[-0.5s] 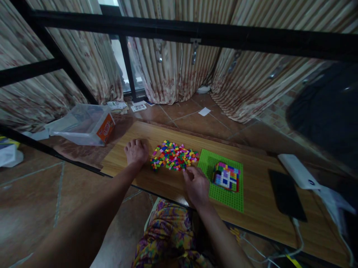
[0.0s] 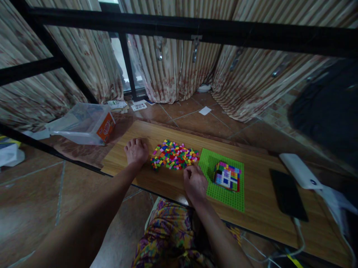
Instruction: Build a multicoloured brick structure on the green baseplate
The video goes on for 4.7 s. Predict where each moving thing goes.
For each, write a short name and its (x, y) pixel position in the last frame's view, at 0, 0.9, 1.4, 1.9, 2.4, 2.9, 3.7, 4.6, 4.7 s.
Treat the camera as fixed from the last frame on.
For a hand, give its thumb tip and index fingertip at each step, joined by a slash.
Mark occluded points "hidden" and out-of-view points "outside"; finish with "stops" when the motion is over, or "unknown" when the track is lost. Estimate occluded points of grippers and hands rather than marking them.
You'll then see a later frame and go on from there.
small pink brick: (185, 169) (230, 173) (230, 171) (230, 171) (231, 172) hidden hidden hidden hidden
right hand: (188, 170)/(186, 172) (234, 175)/(231, 172) (231, 170)/(231, 169) (233, 171)/(233, 168) (231, 171)/(235, 169) (236, 176)/(236, 176) (181, 169)/(178, 168) (184, 172)/(180, 173) (184, 172)/(179, 173)

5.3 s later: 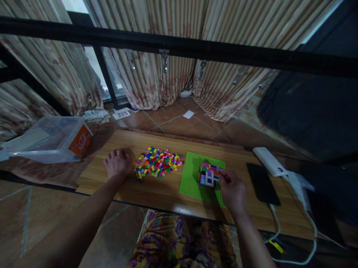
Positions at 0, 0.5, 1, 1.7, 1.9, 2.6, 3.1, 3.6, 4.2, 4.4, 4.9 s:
small red brick: hidden hidden hidden hidden hidden hidden hidden hidden (182, 160) (183, 163) (192, 171)
right hand: (220, 174)/(217, 172) (216, 171)/(213, 165) (217, 169)/(217, 165) (215, 169)/(216, 166) (217, 170)/(220, 167) (180, 172)/(175, 172) (176, 175)/(173, 176) (175, 175)/(171, 178) (186, 165)/(181, 162) (185, 164)/(181, 162) (193, 172)/(191, 169)

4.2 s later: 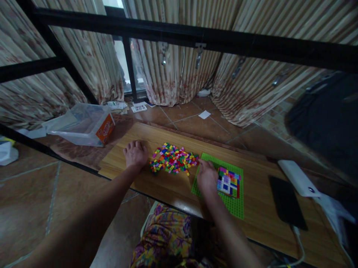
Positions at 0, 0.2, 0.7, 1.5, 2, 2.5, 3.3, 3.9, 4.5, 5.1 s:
small red brick: (197, 160) (197, 163) (209, 173) (231, 177) (233, 179) (233, 178) hidden hidden hidden hidden
right hand: (201, 166)/(196, 162) (200, 165)/(195, 162) (210, 174)/(208, 171) (233, 178)/(230, 178) (234, 178)/(232, 177) (233, 177)/(233, 175) (211, 184)/(208, 181) (190, 177)/(188, 174) (193, 173)/(189, 170) (193, 174)/(189, 170)

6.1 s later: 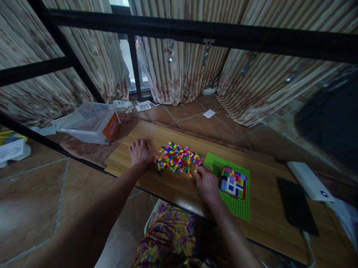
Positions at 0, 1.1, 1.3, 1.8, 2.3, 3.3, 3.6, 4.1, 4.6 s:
right hand: (197, 173)/(194, 171) (198, 170)/(195, 168) (198, 169)/(195, 167) (198, 168)/(196, 164) (196, 164)/(192, 161) (199, 164)/(195, 158) (193, 161)/(192, 161) (197, 160)/(195, 160) (197, 159)/(194, 158)

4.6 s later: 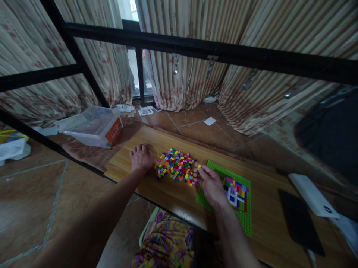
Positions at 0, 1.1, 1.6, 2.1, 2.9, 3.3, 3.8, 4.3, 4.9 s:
small orange brick: hidden hidden hidden hidden hidden hidden (166, 166) (181, 174) (189, 183)
right hand: (199, 168)/(195, 166) (201, 165)/(199, 168) (202, 164)/(202, 167) (196, 166)/(194, 168) (173, 165)/(166, 164) (165, 167)/(162, 166) (167, 169)/(164, 168) (182, 173)/(184, 169) (190, 182)/(189, 180)

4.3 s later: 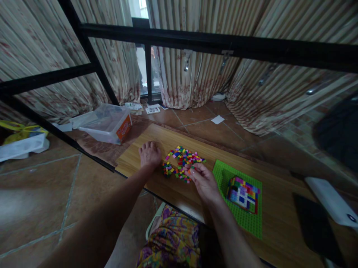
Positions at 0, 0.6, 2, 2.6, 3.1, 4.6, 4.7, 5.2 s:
small orange brick: (190, 172) (197, 181) (199, 173) (200, 174) (202, 167) hidden hidden hidden
right hand: (191, 170)/(192, 167) (198, 180)/(198, 178) (197, 172)/(197, 168) (197, 175)/(197, 172) (199, 170)/(198, 166) (188, 157)/(184, 156) (181, 157)/(176, 156) (174, 158)/(174, 158)

